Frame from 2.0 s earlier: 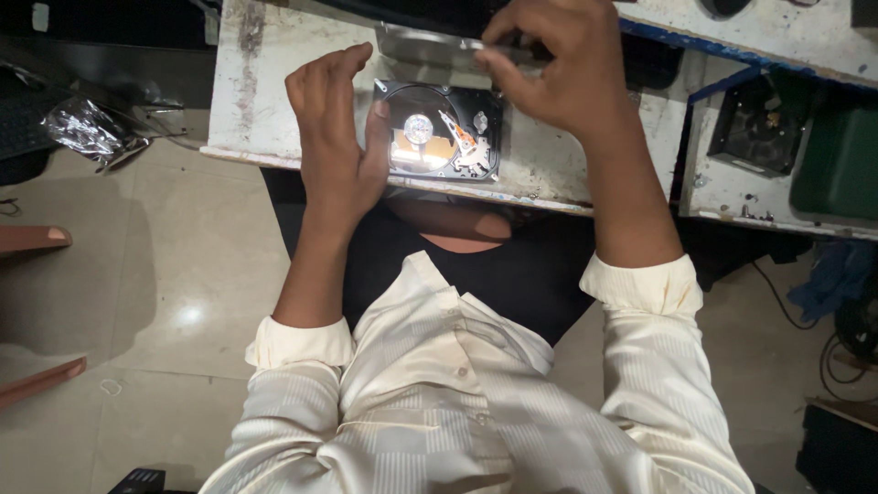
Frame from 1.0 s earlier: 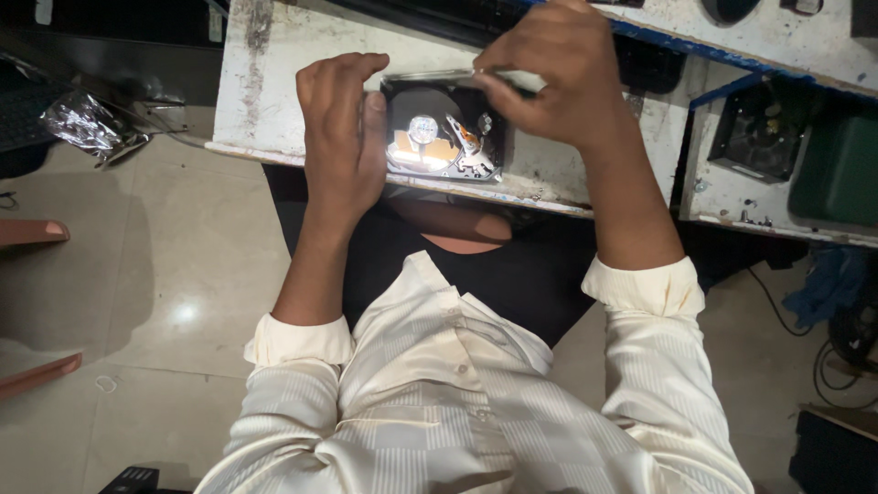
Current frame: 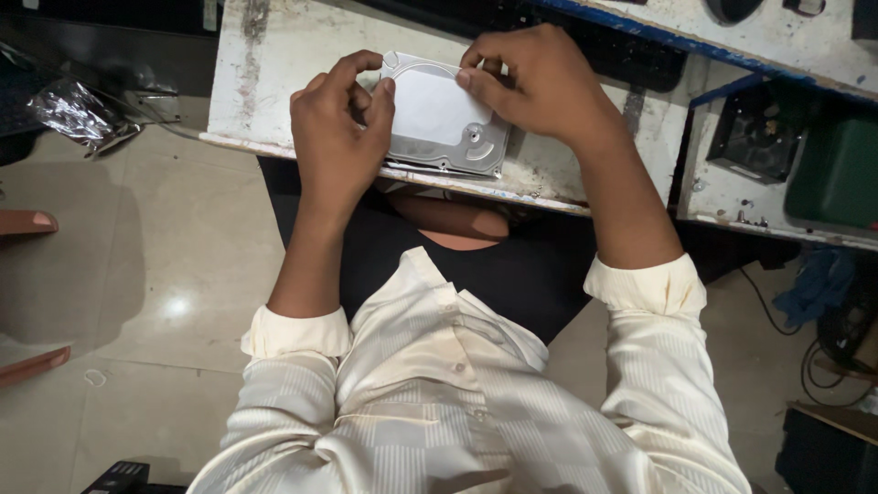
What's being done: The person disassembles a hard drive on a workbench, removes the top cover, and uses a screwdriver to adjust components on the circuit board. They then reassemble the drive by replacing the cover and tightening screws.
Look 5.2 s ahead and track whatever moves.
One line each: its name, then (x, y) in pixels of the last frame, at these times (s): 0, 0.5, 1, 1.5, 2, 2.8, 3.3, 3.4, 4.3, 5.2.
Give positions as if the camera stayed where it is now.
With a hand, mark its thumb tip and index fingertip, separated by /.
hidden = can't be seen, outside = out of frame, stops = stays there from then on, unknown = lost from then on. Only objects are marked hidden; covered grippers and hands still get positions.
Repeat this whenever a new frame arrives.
silver hard drive cover: (443, 113) (440, 116) (440, 120) (440, 129) (431, 125) (445, 126) (439, 126) (436, 127) (411, 117) (391, 115)
black hard drive body: (439, 134) (439, 134) (439, 134) (439, 134) (440, 128) (447, 122) (459, 122) (458, 125) (415, 116) (390, 116)
dark green screwdriver with yellow ring: hidden hidden hidden hidden (590, 119) (569, 107) (557, 100) (553, 95) (534, 106) (480, 51)
left hand: (388, 84)/(381, 64) (405, 89)/(383, 59) (410, 95)/(387, 63) (400, 89)/(386, 61) (365, 106)/(364, 31) (419, 127)/(397, 52) (514, 180)/(523, 123) (508, 176)/(513, 131) (451, 130)/(432, 72) (381, 87)/(353, 14)
right hand: (466, 79)/(470, 71) (465, 82)/(474, 73) (463, 86)/(475, 75) (467, 196)/(427, 74) (448, 181)/(414, 82) (475, 156)/(474, 74) (533, 114)/(547, 88) (530, 125)/(541, 88) (536, 120)/(531, 94) (493, 73)/(465, 38)

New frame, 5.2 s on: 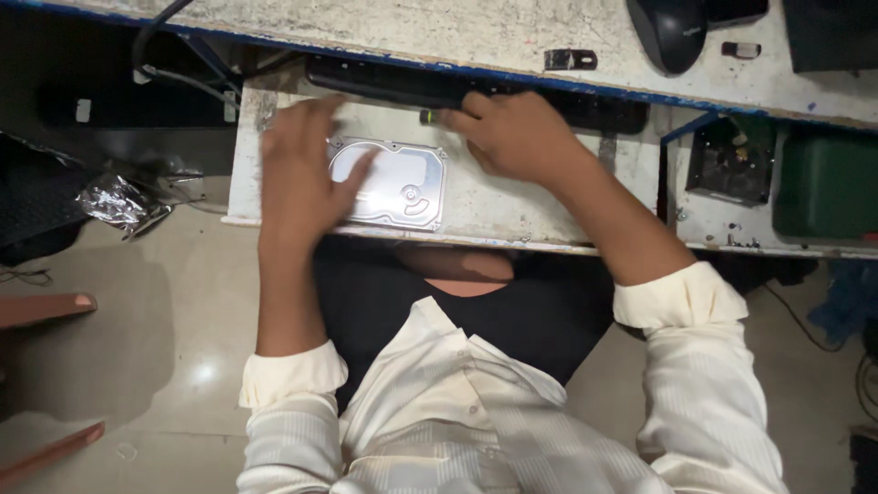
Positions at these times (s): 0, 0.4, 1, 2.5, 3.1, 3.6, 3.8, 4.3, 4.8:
silver hard drive cover: (387, 184) (387, 184) (414, 178) (424, 179) stops
black hard drive body: (387, 185) (387, 185) (415, 179) (425, 181) stops
left hand: (374, 161)/(345, 107) (290, 134)/(303, 130) (330, 136)/(346, 128) (354, 150)/(362, 134) (392, 209)/(384, 144) (384, 228)/(385, 135) stops
right hand: (474, 136)/(445, 111) (439, 228)/(414, 150) (447, 229)/(424, 132) (441, 228)/(429, 141) (469, 232)/(438, 141) (469, 228)/(433, 143) (469, 227)/(432, 139) (473, 223)/(436, 146) (465, 230)/(435, 148)

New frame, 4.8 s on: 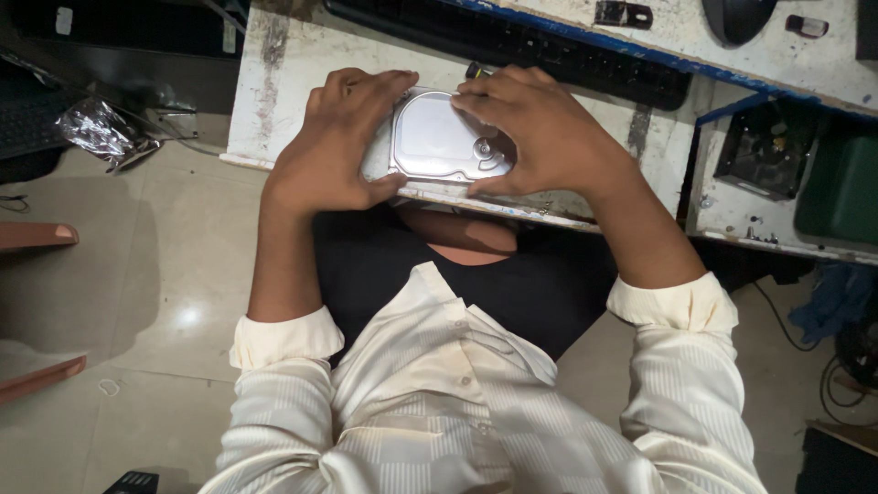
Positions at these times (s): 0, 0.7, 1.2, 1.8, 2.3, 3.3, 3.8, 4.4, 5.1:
left hand: (396, 188)/(412, 82) (401, 189)/(413, 80) (400, 189)/(417, 82) (419, 187)/(432, 74) (420, 188)/(438, 74) (427, 184)/(437, 75) stops
right hand: (481, 195)/(460, 101) (477, 202)/(457, 108) (469, 195)/(457, 108) (475, 181)/(459, 103) (474, 180)/(457, 99) (486, 186)/(463, 87) (490, 184)/(467, 95) (489, 190)/(469, 106) (496, 184)/(472, 100)

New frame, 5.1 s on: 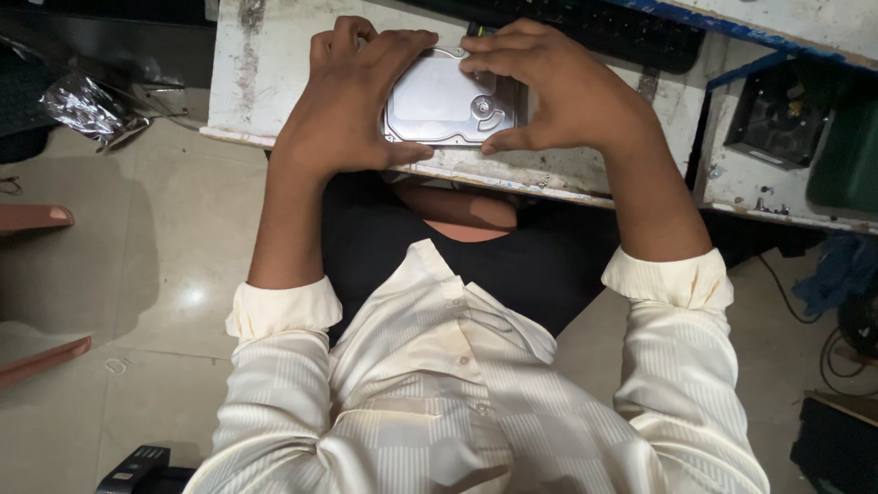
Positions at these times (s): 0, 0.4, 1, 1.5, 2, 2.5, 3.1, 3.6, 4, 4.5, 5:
silver hard drive cover: (451, 99) (451, 99) (450, 99) (452, 87) (450, 62) (450, 50) hidden hidden hidden hidden hidden
black hard drive body: (451, 102) (451, 102) (450, 102) (452, 101) (450, 90) (451, 69) (448, 96) (442, 112) stops
left hand: (421, 162)/(430, 39) (421, 164)/(428, 39) (421, 162)/(431, 52) (420, 143)/(428, 51) (427, 104)/(413, 42) (410, 82)/(394, 47) (412, 63)/(395, 47) (407, 63)/(398, 61) stops
right hand: (493, 156)/(466, 65) (494, 158)/(470, 66) (499, 157)/(471, 81) (493, 151)/(471, 79) (490, 110)/(491, 75) (488, 94)/(495, 63) (482, 70)/(480, 54) (478, 80)/(481, 63) (481, 75)/(482, 65) (480, 80)/(480, 67) (508, 57)/(506, 12)

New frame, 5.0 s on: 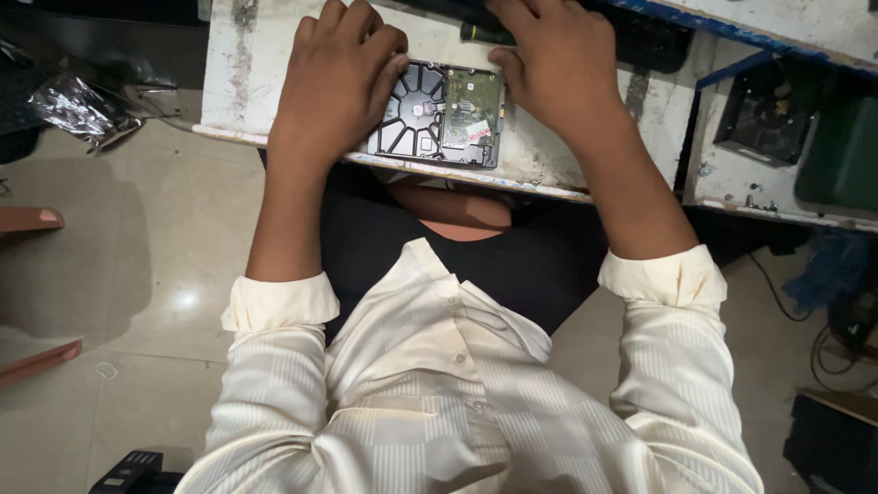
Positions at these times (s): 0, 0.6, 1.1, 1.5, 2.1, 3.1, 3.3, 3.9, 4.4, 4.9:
dark green screwdriver with yellow ring: (491, 36) (491, 42) (518, 50) (540, 41) (534, 44) (532, 60) (535, 57) (523, 57) (524, 62) (528, 66)
left hand: (398, 60)/(393, 58) (386, 59)/(392, 53) (412, 100)/(404, 58) (421, 157)/(425, 56) stops
right hand: (501, 56)/(498, 11) (512, 63)/(513, 48) (526, 69)/(531, 39) (540, 50)/(531, 42) (536, 51)/(527, 49) (485, 91)/(490, 72) (482, 90)/(482, 78) (475, 92)/(478, 82) (473, 97)/(472, 83) (472, 96)/(476, 89)

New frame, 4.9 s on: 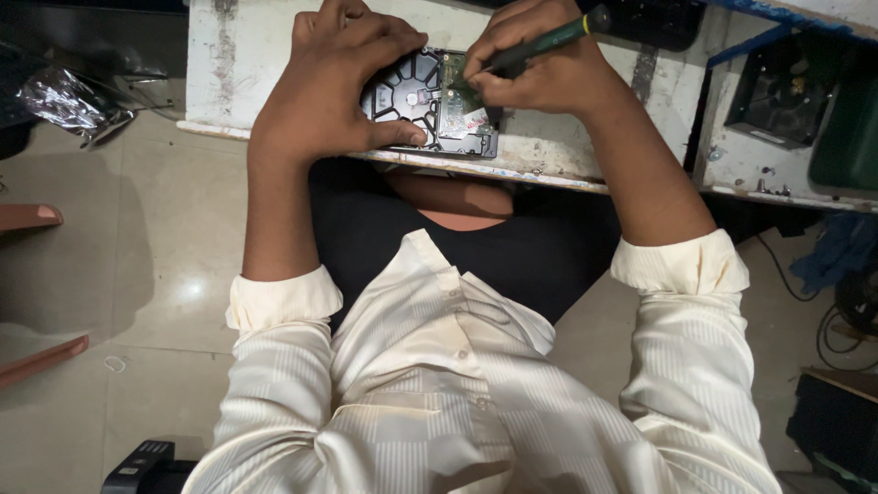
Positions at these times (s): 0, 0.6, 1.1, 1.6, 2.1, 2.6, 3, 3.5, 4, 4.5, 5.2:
dark green screwdriver with yellow ring: (527, 51) (523, 55) (530, 58) (529, 64) (531, 76) (529, 79) (529, 80) (529, 72) stops

